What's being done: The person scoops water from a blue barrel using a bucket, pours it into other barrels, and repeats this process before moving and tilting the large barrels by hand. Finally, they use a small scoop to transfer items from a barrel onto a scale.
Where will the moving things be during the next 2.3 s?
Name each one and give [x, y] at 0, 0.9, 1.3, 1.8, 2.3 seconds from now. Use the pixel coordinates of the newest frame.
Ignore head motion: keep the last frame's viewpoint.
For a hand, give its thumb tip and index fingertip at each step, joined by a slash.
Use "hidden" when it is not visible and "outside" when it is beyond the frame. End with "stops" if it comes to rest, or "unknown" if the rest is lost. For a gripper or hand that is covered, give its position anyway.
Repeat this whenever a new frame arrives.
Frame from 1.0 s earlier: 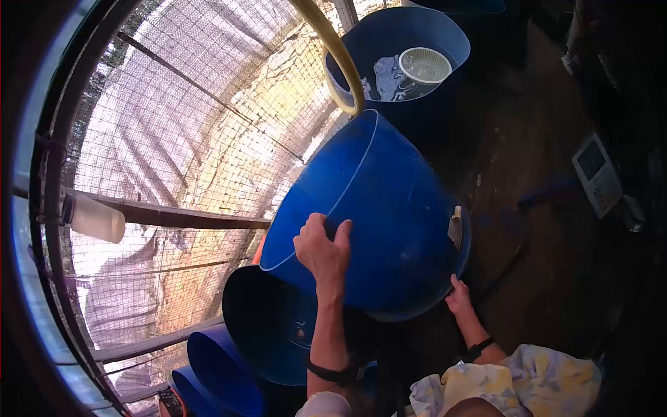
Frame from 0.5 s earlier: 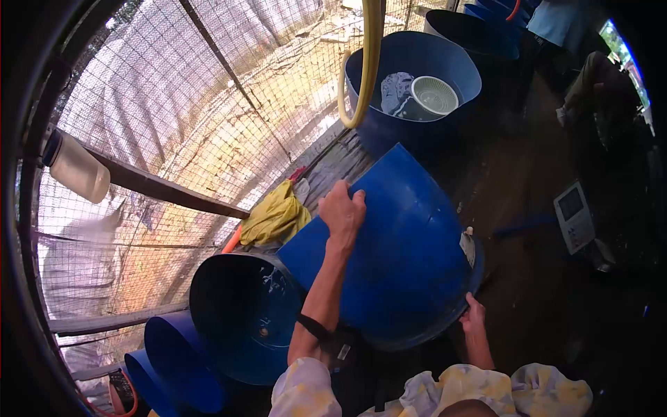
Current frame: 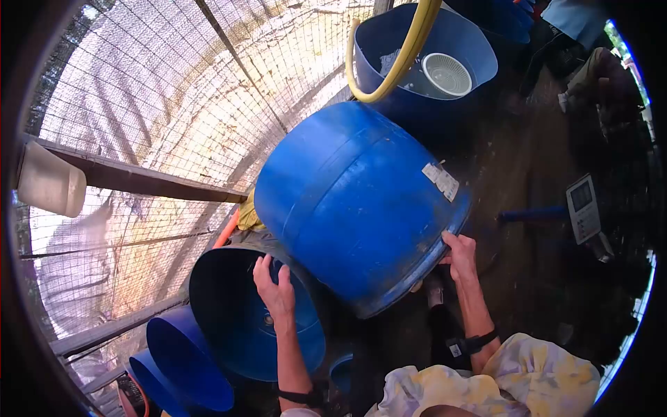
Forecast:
large blue plastic barrel: [356, 206] [312, 185] [314, 186] [358, 193] [388, 188]
left hand: [286, 268]/[269, 255] [234, 288]/[227, 279] [227, 289]/[221, 281] [232, 201]/[224, 198] [293, 143]/[288, 156]
right hand: [447, 233]/[442, 238] [349, 150]/[349, 161] [349, 150]/[351, 163] [445, 218]/[440, 222] [461, 238]/[459, 243]

